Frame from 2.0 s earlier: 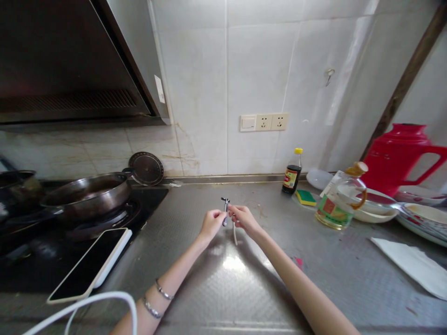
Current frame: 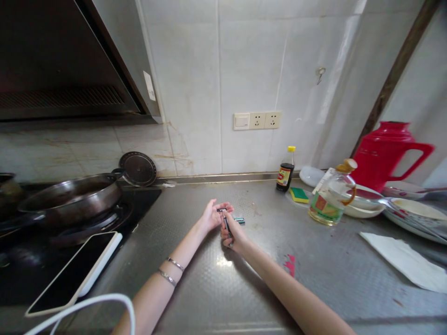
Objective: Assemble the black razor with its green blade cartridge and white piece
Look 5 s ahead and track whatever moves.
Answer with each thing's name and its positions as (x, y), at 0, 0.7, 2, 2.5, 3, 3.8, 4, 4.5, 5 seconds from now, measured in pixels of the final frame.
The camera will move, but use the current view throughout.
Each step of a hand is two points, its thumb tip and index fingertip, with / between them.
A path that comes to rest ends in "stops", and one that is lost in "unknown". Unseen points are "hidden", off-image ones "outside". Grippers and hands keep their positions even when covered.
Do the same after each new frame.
black and silver razor handle: (227, 225) (229, 226) (238, 206) (233, 207) (221, 199) (221, 200) (221, 199) (222, 211) (226, 216)
white toothbrush-like stick: (228, 232) (228, 232) (228, 232) (228, 232) (229, 231) (229, 218) (235, 204) (247, 189) (249, 201)
green blade cartridge: (221, 210) (219, 211) hidden hidden (217, 222) (217, 222) (217, 222) hidden hidden
left hand: (217, 200)/(229, 204) (218, 201)/(229, 203) (234, 213)/(231, 204) (237, 212)/(237, 208) (224, 202)/(224, 200) (226, 203)/(225, 202) (226, 203)/(226, 202) (228, 214)/(225, 212) (233, 221)/(229, 218)
right hand: (225, 211)/(223, 225) (226, 210)/(225, 225) (236, 203)/(237, 201) (234, 203)/(236, 200) (227, 224)/(228, 215) (230, 225)/(227, 213) (236, 212)/(235, 201) (255, 199)/(250, 193) (259, 205)/(254, 200)

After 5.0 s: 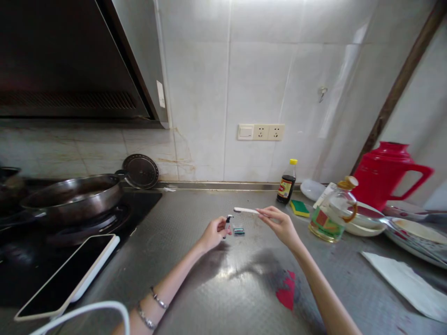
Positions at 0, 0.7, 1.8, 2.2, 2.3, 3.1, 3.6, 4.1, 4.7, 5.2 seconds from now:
white toothbrush-like stick: (251, 211) (250, 214) (249, 218) (250, 217) (250, 218) (250, 218) (252, 217) (251, 222) stops
right hand: (261, 216)/(255, 211) (260, 218)/(255, 214) (259, 221)/(254, 216) (259, 220)/(254, 216) (259, 221)/(254, 216) (258, 221)/(253, 217) (260, 221)/(256, 218) (260, 224)/(255, 221) (259, 224)/(255, 221) (258, 222)/(253, 217)

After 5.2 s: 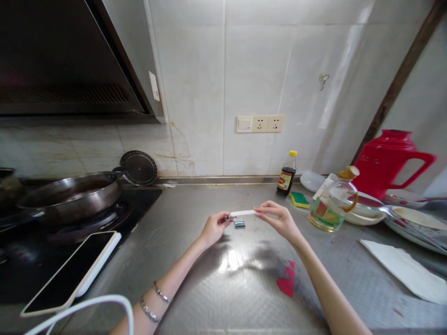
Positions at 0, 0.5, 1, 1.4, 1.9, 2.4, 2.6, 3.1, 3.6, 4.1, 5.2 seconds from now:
white toothbrush-like stick: (248, 212) (246, 213) (249, 208) (251, 211) (250, 213) (251, 209) (250, 210) (248, 212) (248, 209) (249, 210) (245, 199)
right hand: (257, 215)/(253, 210) (257, 214)/(252, 209) (258, 212)/(253, 207) (263, 215)/(257, 209) (262, 217)/(257, 212) (264, 213)/(258, 208) (261, 214)/(256, 208) (260, 213)/(255, 209) (260, 214)/(255, 209) (261, 214)/(256, 208) (254, 204)/(250, 199)

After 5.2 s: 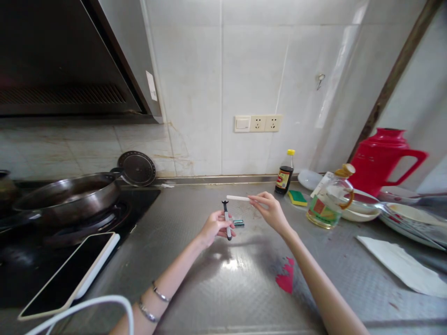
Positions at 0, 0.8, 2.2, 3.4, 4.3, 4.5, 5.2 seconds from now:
white toothbrush-like stick: (244, 198) (244, 205) (245, 205) (243, 207) (253, 231) (245, 229) (238, 235)
right hand: (253, 203)/(248, 198) (252, 208)/(249, 203) (252, 209)/(248, 205) (251, 210)/(248, 207) (252, 234)/(249, 231) (246, 236)/(244, 234) (240, 243)/(234, 246)

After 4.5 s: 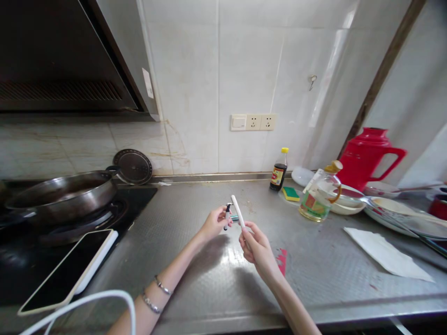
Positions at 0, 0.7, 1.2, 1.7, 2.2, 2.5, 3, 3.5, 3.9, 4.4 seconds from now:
white toothbrush-like stick: (242, 222) (234, 228) (238, 223) (235, 224) (231, 225) (230, 224) (230, 224) (231, 223) (236, 221) (241, 227)
left hand: (233, 220)/(231, 215) (234, 220)/(232, 213) (235, 221)/(232, 214) (234, 221)/(232, 213) (232, 220)/(230, 212) (231, 221)/(230, 212) (230, 220)/(230, 213) (231, 221)/(230, 213) (231, 217)/(229, 211) (222, 214)/(225, 214)
right hand: (242, 228)/(240, 228) (236, 234)/(231, 238) (237, 232)/(233, 236) (234, 230)/(230, 235) (231, 228)/(228, 232) (230, 229)/(227, 233) (229, 231)/(225, 234) (230, 231)/(226, 234) (236, 229)/(230, 231) (245, 243)/(241, 227)

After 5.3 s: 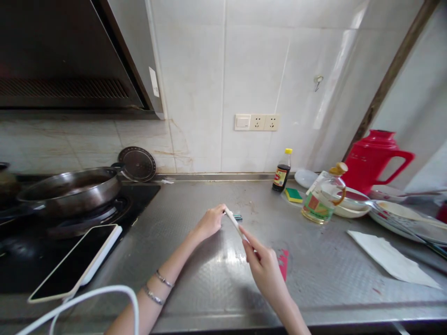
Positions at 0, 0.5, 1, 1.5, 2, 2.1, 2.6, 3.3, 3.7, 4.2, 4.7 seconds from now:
white toothbrush-like stick: (238, 228) (237, 230) (243, 225) (239, 230) (242, 231) (241, 231) (238, 233) (244, 228) (238, 232) (246, 194) (234, 204)
right hand: (245, 244)/(240, 227) (244, 244)/(239, 228) (247, 242)/(242, 228) (248, 245)/(243, 230) (250, 246)/(246, 231) (250, 246)/(245, 232) (248, 248)/(243, 233) (248, 245)/(243, 231) (246, 247)/(240, 233) (251, 204)/(245, 198) (240, 208)/(234, 205)

